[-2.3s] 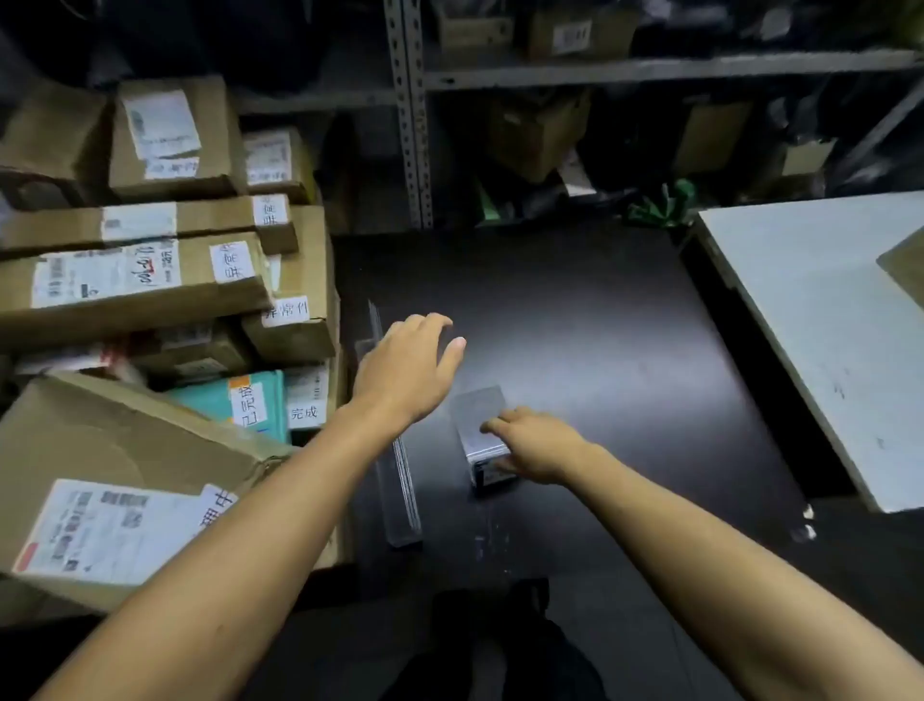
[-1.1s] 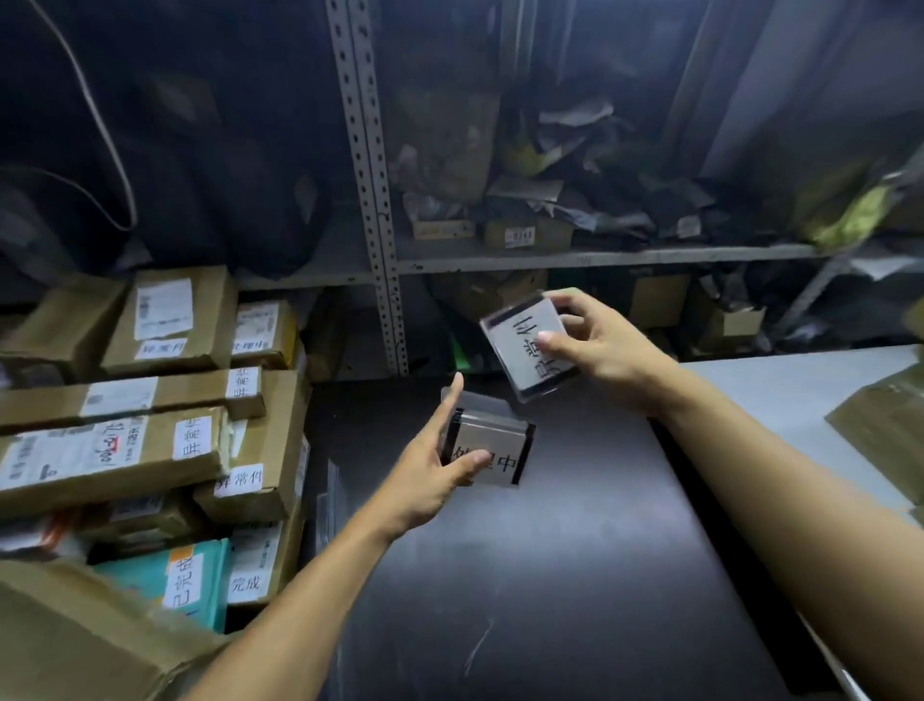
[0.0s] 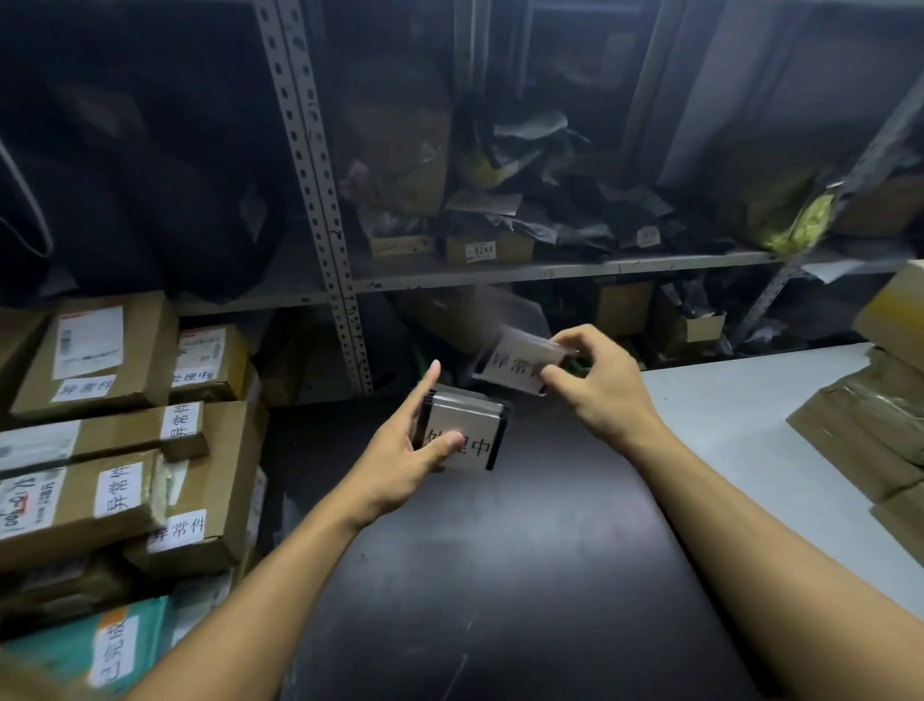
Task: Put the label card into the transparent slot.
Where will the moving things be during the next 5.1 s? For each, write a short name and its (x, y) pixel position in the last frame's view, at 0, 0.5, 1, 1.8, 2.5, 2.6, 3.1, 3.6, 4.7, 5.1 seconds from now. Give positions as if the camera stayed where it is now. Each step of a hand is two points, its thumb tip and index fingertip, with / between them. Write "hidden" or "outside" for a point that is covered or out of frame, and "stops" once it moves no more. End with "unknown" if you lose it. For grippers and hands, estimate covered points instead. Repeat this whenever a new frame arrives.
clear label holder with 异常件 card: (520, 358) (568, 421) stops
clear label holder with 已完成 card: hidden hidden hidden hidden (458, 312) (445, 338) (418, 405) (421, 422) (496, 369) (495, 416)
clear label holder with 处理中 card: (462, 431) (493, 355) (507, 369) (502, 368) (419, 460) (415, 464) (384, 488) (385, 504) (468, 418) (445, 394)
left hand: (463, 431)/(439, 357) (485, 358)/(487, 334) (503, 374)/(502, 355) (493, 369)/(497, 347) (418, 467)/(385, 357) (413, 470)/(376, 356) (381, 496)/(355, 384) (385, 510)/(375, 394) (464, 418)/(446, 363) (441, 396)/(426, 355)
right hand: (541, 369)/(548, 348) (582, 413)/(580, 404) (581, 421)/(579, 414) (510, 315)/(490, 314) (488, 308)/(525, 251) (472, 333)/(508, 270) (439, 399)/(443, 377) (433, 420)/(418, 395) (512, 382)/(507, 378) (507, 421)/(511, 424)

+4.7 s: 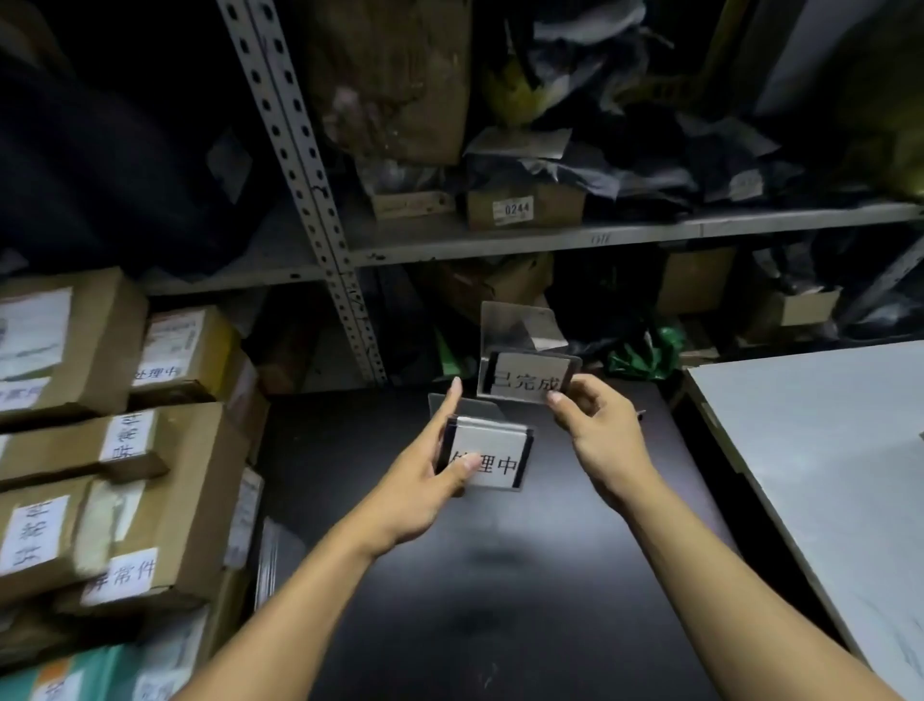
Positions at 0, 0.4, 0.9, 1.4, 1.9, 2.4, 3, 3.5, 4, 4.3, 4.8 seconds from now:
clear label holder with 已完成 card: (528, 376) (527, 419) (522, 444) (513, 444) stops
clear label holder with 待处理 card: hidden hidden hidden hidden (421, 365) (395, 386) (424, 388) (429, 448) stops
clear label holder with 处理中 card: (485, 454) (462, 401) (458, 411) (436, 419) (392, 442) (377, 443) (335, 412) (330, 404) (329, 409) (323, 431) (328, 451)
left hand: (480, 452)/(456, 374) (455, 407)/(436, 352) (453, 416)/(433, 365) (435, 423)/(414, 373) (389, 442)/(366, 390) (373, 444)/(342, 385) (332, 416)/(299, 365) (328, 409)/(321, 386) (316, 383)/(329, 389) (298, 402)/(310, 411) (302, 436)/(297, 426)
right hand: (550, 396)/(543, 390) (542, 429)/(548, 434) (538, 449)/(544, 436) (465, 384)/(453, 371) (434, 362)/(433, 351) (400, 396)/(403, 360) (434, 389)/(440, 376) (438, 439)/(444, 435) (359, 372)/(337, 408) (346, 404)/(340, 415) (349, 428)/(341, 435)

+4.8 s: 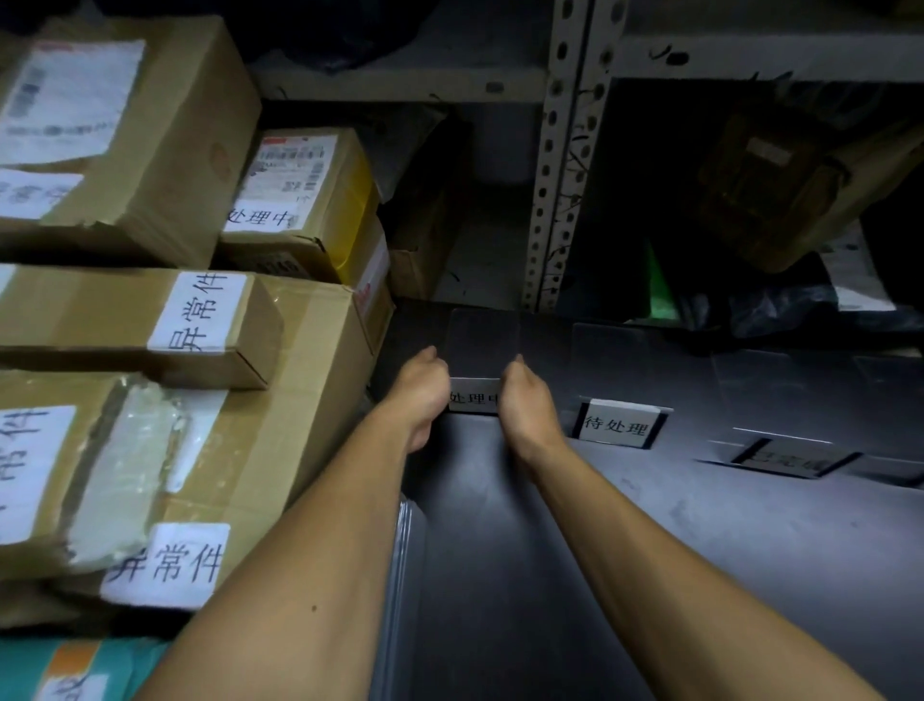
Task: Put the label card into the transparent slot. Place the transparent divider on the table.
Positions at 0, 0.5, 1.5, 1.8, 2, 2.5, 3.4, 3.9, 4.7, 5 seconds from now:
transparent plastic divider: hidden hidden outside outside outside outside (557, 562) (554, 575) stops
left hand: (440, 363)/(430, 345) (440, 361)/(419, 343) outside outside outside outside/(472, 688) (607, 665)/(585, 549) (458, 675)/(471, 600) outside outside
right hand: (510, 368)/(490, 373) (516, 370)/(519, 367) outside outside outside (536, 642)/(558, 531) (583, 549)/(581, 488) (524, 610)/(541, 524) outside outside

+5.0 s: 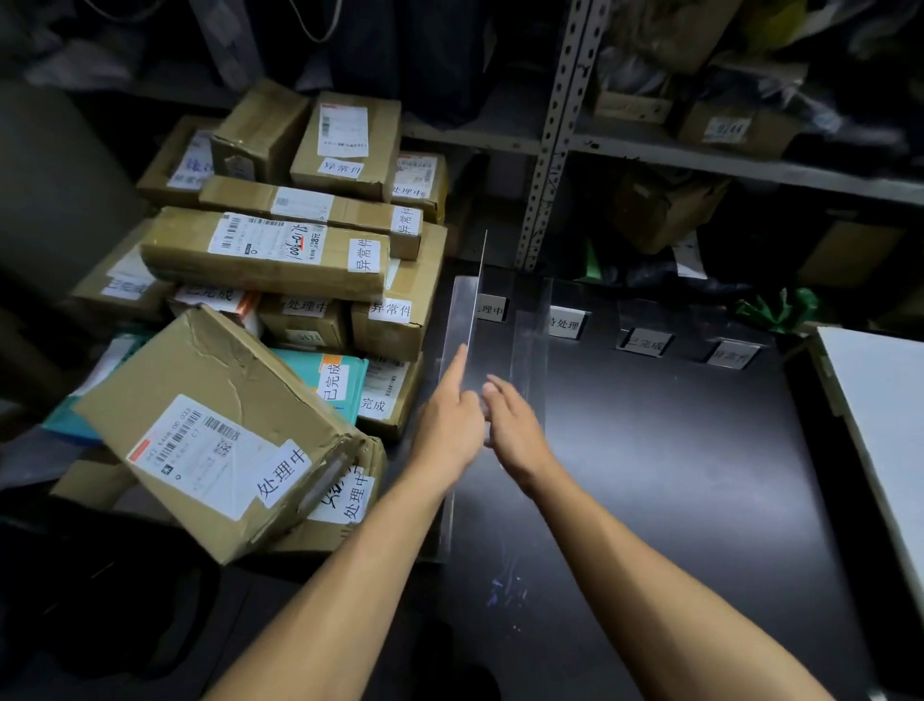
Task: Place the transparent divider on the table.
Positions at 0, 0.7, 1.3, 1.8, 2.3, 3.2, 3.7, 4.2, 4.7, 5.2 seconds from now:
transparent plastic divider: (462, 376) (513, 508) (514, 506) (515, 508) (508, 502) stops
transparent plastic divider: hidden hidden hidden hidden hidden (460, 339) (631, 338) (624, 386) (632, 390) (623, 403)
left hand: (463, 390)/(462, 338) (542, 491)/(536, 452) (537, 503)/(532, 464) (547, 481)/(530, 441) (472, 435)/(439, 402) (468, 359)/(471, 312) (654, 354)/(651, 312) (641, 403)/(639, 369) (644, 402)/(631, 371) (569, 358)/(561, 326)
right hand: (482, 380)/(482, 373) (531, 477)/(512, 480) (531, 480)/(510, 480) (529, 463)/(536, 458) (470, 411)/(475, 396) (487, 345)/(487, 338) (651, 306)/(634, 304) (641, 360)/(622, 361) (644, 364)/(632, 364) (598, 326)/(603, 304)

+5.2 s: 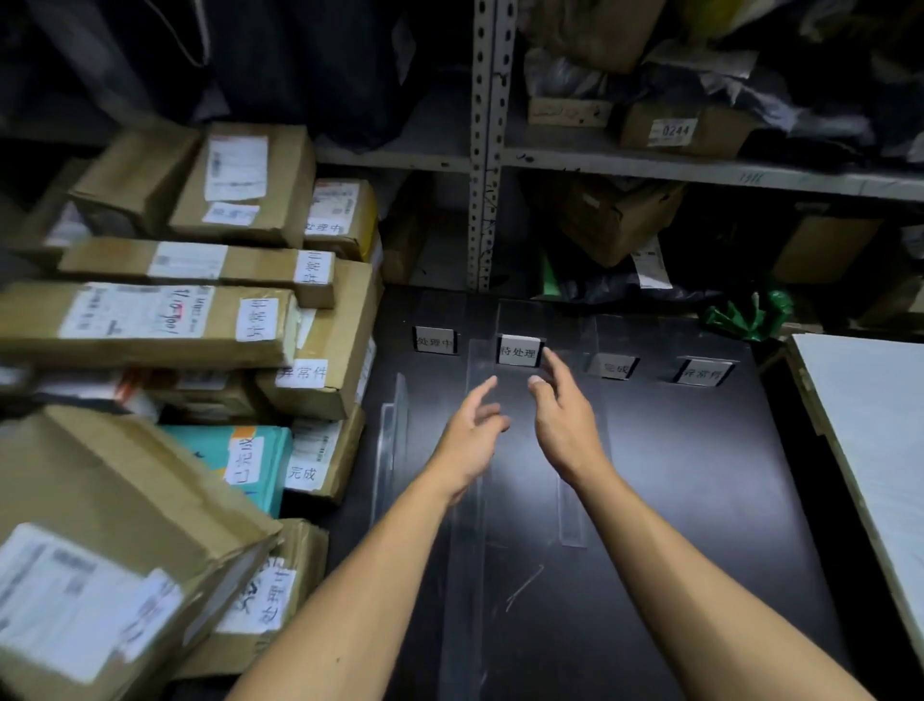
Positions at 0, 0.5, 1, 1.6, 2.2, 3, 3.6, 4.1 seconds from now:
transparent plastic divider: hidden (392, 506) (384, 439) (527, 428) (589, 604) (582, 569) stops
left hand: (506, 416)/(498, 376) (400, 525)/(397, 490) (359, 495)/(363, 436) (552, 489)/(549, 418) (635, 650)/(631, 581) (619, 618)/(592, 543) (371, 500)/(364, 463) (394, 535)/(410, 502)
right hand: (534, 379)/(542, 348) (379, 514)/(395, 479) (373, 501)/(382, 484) (534, 428)/(536, 387) (612, 584)/(599, 589) (622, 565)/(625, 542) (387, 489)/(393, 456) (374, 527)/(389, 485)

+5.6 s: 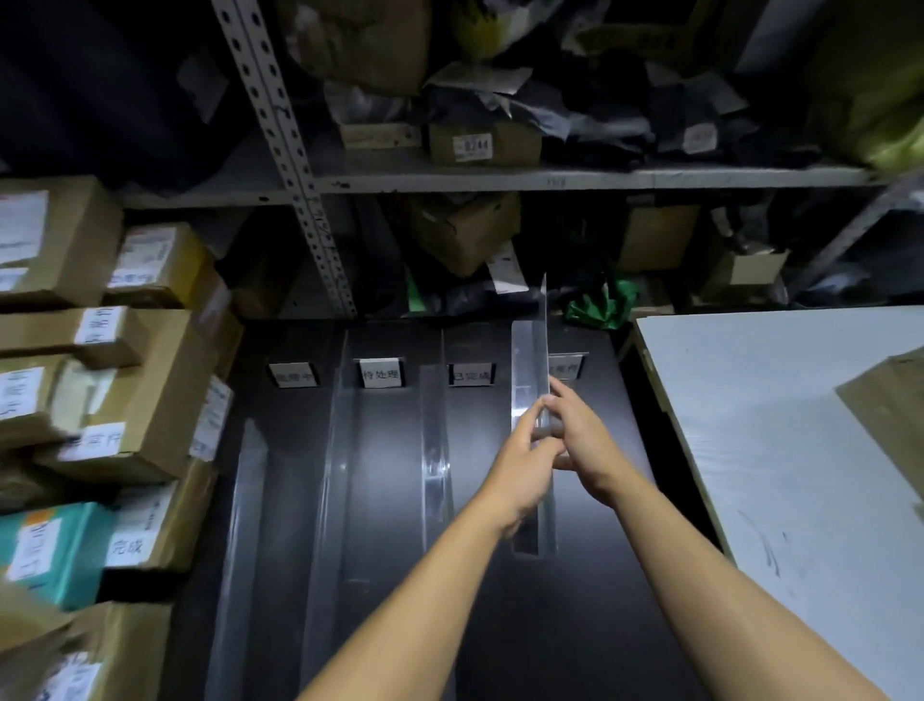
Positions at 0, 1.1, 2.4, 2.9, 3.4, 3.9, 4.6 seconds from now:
transparent plastic divider: (533, 426) (547, 466) (469, 498) (469, 498) (469, 498) (469, 498) hidden
transparent plastic divider: hidden hidden (210, 583) (175, 586) (141, 514) (166, 473) (512, 586)
left hand: (557, 439)/(554, 393) (563, 460)/(539, 418) (217, 602)/(222, 552) (170, 581)/(178, 531) (127, 520)/(139, 461) (156, 483)/(165, 426) (550, 600)/(541, 523)
right hand: (541, 398)/(536, 373) (554, 426)/(555, 407) (222, 575)/(245, 539) (204, 566)/(239, 533) (187, 550)/(237, 513) (169, 450)/(226, 419) (530, 537)/(510, 536)

